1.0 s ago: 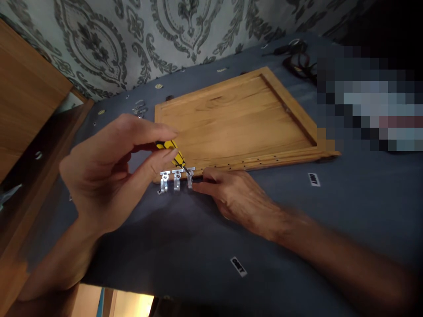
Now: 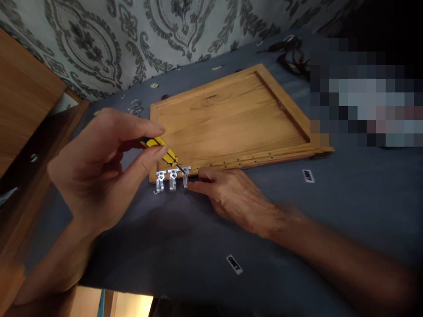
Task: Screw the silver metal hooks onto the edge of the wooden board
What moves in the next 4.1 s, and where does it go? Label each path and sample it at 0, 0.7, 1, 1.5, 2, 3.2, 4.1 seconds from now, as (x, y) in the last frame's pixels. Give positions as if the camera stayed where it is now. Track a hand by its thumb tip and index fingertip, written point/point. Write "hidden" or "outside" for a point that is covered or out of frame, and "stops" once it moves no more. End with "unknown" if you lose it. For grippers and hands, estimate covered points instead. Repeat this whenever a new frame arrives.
left hand: (162, 151)/(167, 124) (154, 141)/(154, 116) (157, 145)/(159, 122) (156, 144)/(156, 115) (158, 148)/(159, 123) unknown

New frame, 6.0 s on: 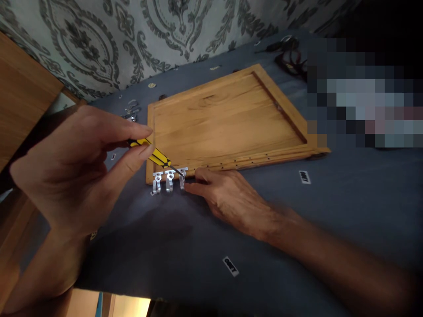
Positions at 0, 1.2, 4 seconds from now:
left hand: (147, 148)/(144, 128) (144, 141)/(133, 125) (149, 145)/(139, 125)

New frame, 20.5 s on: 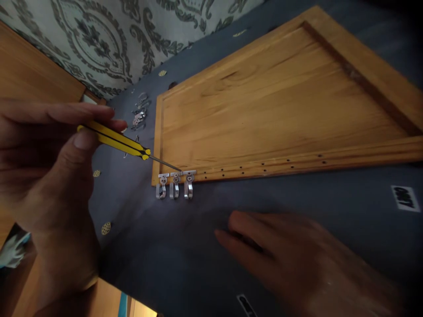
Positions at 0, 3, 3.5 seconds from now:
yellow and black screwdriver: hidden (120, 175) (135, 175)
right hand: (239, 225)/(243, 262) (220, 183)/(192, 179) unknown

